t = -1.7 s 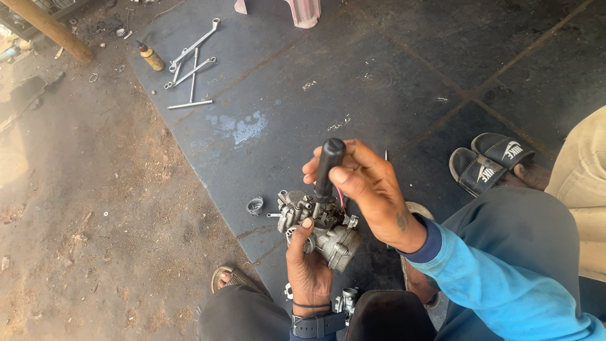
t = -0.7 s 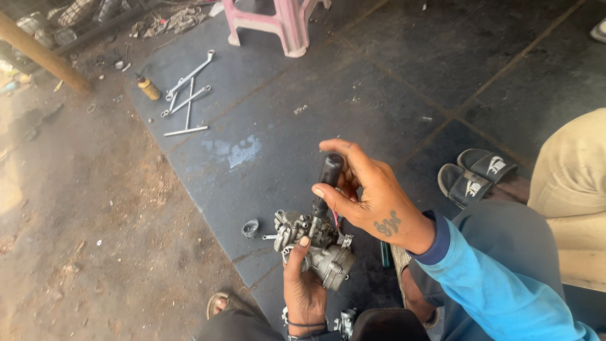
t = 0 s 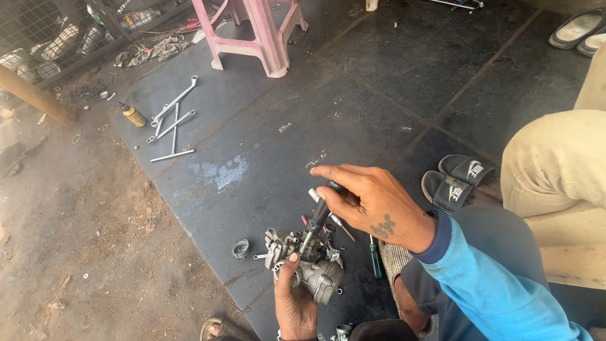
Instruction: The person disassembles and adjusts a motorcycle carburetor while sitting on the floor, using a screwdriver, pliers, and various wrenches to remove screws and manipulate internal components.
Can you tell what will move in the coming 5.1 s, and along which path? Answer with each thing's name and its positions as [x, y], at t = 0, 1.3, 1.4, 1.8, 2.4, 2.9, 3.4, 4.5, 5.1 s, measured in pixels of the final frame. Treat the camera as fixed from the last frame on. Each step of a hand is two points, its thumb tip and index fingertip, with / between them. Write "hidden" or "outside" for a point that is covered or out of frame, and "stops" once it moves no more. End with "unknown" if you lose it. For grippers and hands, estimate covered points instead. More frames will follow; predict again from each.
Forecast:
grey metal carburetor: [305, 263] [310, 268] [311, 268] [305, 266] [298, 263] [292, 261] [290, 263] [275, 271] [281, 270]
black-handled screwdriver: [320, 214] [338, 228] [338, 224] [315, 218] [329, 251] [342, 281] [344, 278] [353, 259] [347, 236]
left hand: [293, 258]/[289, 247] [304, 262]/[295, 244] [305, 262]/[295, 245] [306, 216]/[299, 208] [315, 216]/[297, 209] [318, 267]/[271, 242] [313, 273]/[277, 251] [270, 278]/[253, 265] [269, 285]/[262, 255]
right hand: [322, 196]/[313, 172] [375, 213]/[350, 204] [368, 211]/[346, 192] [356, 218]/[359, 203] [416, 217]/[416, 212] [331, 256]/[322, 264] [321, 270]/[318, 276] [348, 261]/[353, 263] [339, 243]/[345, 238]

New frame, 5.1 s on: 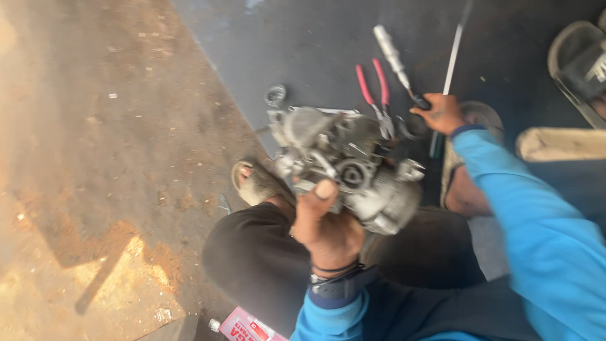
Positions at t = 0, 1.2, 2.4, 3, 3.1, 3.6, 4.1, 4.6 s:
grey metal carburetor: [343, 167] [350, 184] [339, 170] [377, 160] [381, 160] [379, 157] [384, 162] [395, 166]
black-handled screwdriver: [422, 103] [411, 149] [461, 151] [479, 178] [473, 182] [488, 179] [484, 169] [469, 182]
left hand: [325, 189]/[317, 138] [315, 200]/[338, 120] [305, 178]/[321, 124] [350, 160]/[360, 115] [355, 159]/[364, 114] [355, 155]/[361, 116] [362, 156]/[364, 119] [381, 162]/[367, 115]
right hand: [410, 110]/[418, 104] [410, 160]/[412, 144] [420, 176]/[398, 164] [430, 175]/[435, 162] [430, 178]/[437, 162] [443, 181]/[451, 164] [433, 170]/[424, 160] [422, 177]/[417, 163]

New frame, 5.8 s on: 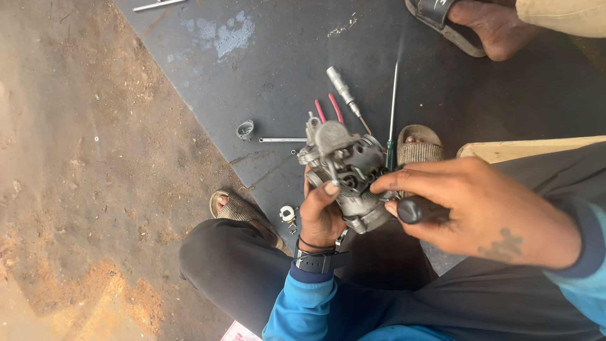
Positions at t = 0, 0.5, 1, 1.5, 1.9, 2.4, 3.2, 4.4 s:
grey metal carburetor: [347, 174] [350, 175] [348, 177] [346, 180] [339, 191] [335, 198] [315, 191] [327, 151]
black-handled screwdriver: [413, 210] [401, 228] [404, 230] [403, 235] [409, 264] [428, 281] hidden [427, 173]
left hand: [335, 185]/[337, 139] [340, 189]/[334, 144] [334, 189]/[334, 141] [325, 190]/[336, 144] [322, 210]/[336, 143] [317, 220]/[335, 149] [303, 213]/[305, 159] [319, 156]/[301, 119]
right hand: [393, 223]/[371, 188] [400, 245]/[376, 175] [395, 249]/[368, 177] [394, 250]/[369, 176] [404, 267]/[377, 207] [414, 268]/[378, 232] [362, 151]/[364, 135] [382, 168]/[375, 148]

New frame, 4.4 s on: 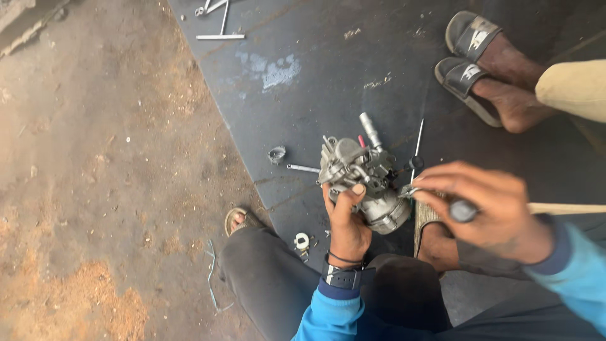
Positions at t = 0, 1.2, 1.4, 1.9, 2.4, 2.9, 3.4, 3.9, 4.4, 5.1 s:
grey metal carburetor: [362, 184] [362, 189] [362, 190] [363, 190] [361, 187] [358, 180] [353, 178] [351, 179] [347, 182] [350, 194]
black-handled screwdriver: [461, 211] [423, 231] [422, 233] [420, 231] [415, 228] [395, 217] [391, 217] [391, 216] [436, 142] [445, 120]
small metal valve cover: [408, 191] [395, 192] [395, 195] [397, 192] [394, 187] hidden hidden hidden hidden hidden
left hand: [357, 186]/[341, 154] [377, 205]/[332, 152] [377, 204]/[337, 153] [381, 203]/[339, 152] [376, 201]/[333, 147] [373, 195]/[340, 146] [365, 192]/[331, 150] [362, 191]/[330, 150] [349, 194]/[320, 150] [346, 209]/[327, 166]
right hand: [419, 202]/[418, 183] [410, 217]/[406, 191] [415, 219]/[407, 192] [404, 211]/[404, 189] [415, 220]/[404, 186] [395, 203]/[396, 181] [398, 214]/[389, 187] [397, 221]/[387, 182] [419, 145]/[421, 145] [373, 199]/[377, 192]

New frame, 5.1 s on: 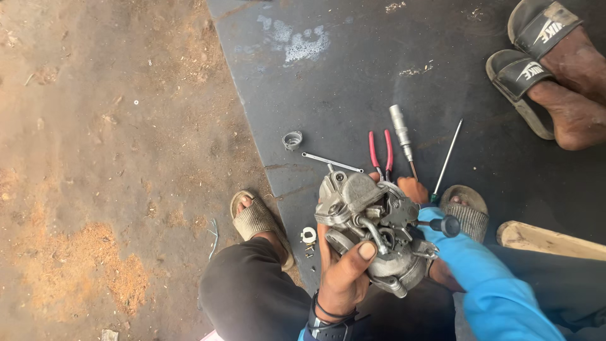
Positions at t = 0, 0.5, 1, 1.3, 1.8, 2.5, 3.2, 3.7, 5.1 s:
grey metal carburetor: [373, 229] [381, 232] [397, 225] [400, 227] [405, 228] [394, 225] [389, 201] [390, 202] [395, 207]
black-handled screwdriver: [493, 140] [509, 122] [541, 303] [477, 297] [467, 288] [445, 270] [433, 254] [439, 256] [442, 260]
left hand: [368, 252]/[348, 185] [372, 253]/[357, 181] [388, 236]/[374, 178] [399, 239]/[381, 178] [405, 244]/[381, 181] [399, 237]/[377, 170] [389, 209]/[379, 174] [390, 210]/[380, 173] [395, 218]/[382, 170]
right hand: [384, 202]/[390, 195] [486, 135]/[485, 123] [477, 280]/[471, 254] [452, 285]/[438, 252] [455, 277]/[432, 239] [453, 270]/[415, 228] [433, 239]/[416, 224] [435, 241]/[420, 224] [436, 242]/[418, 219]

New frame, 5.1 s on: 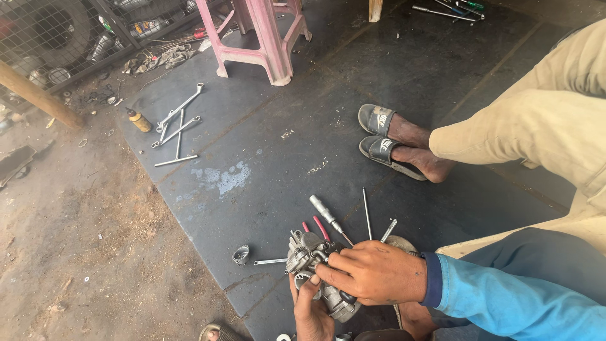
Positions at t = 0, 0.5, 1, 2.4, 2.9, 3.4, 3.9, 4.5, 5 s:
grey metal carburetor: [317, 271] [318, 275] [334, 276] [345, 280] [343, 280] [339, 276] [332, 270] [327, 270] [331, 282]
black-handled screwdriver: [351, 292] [357, 287] [407, 239] [388, 243] [381, 250] [368, 247] [362, 240] [342, 243] [333, 248]
left hand: [315, 277]/[302, 249] [315, 273]/[305, 248] [325, 277]/[324, 248] [337, 284]/[333, 256] [336, 283]/[331, 257] [332, 277]/[326, 254] [327, 266]/[323, 239] [314, 267]/[321, 247] [314, 279]/[323, 263]
right hand: [344, 280]/[322, 266] [325, 284]/[321, 264] [431, 219]/[417, 207] [401, 230]/[403, 215] [389, 245]/[404, 209] [388, 243]/[384, 219] [375, 244]/[353, 203] [345, 247]/[324, 195] [329, 261]/[324, 225]

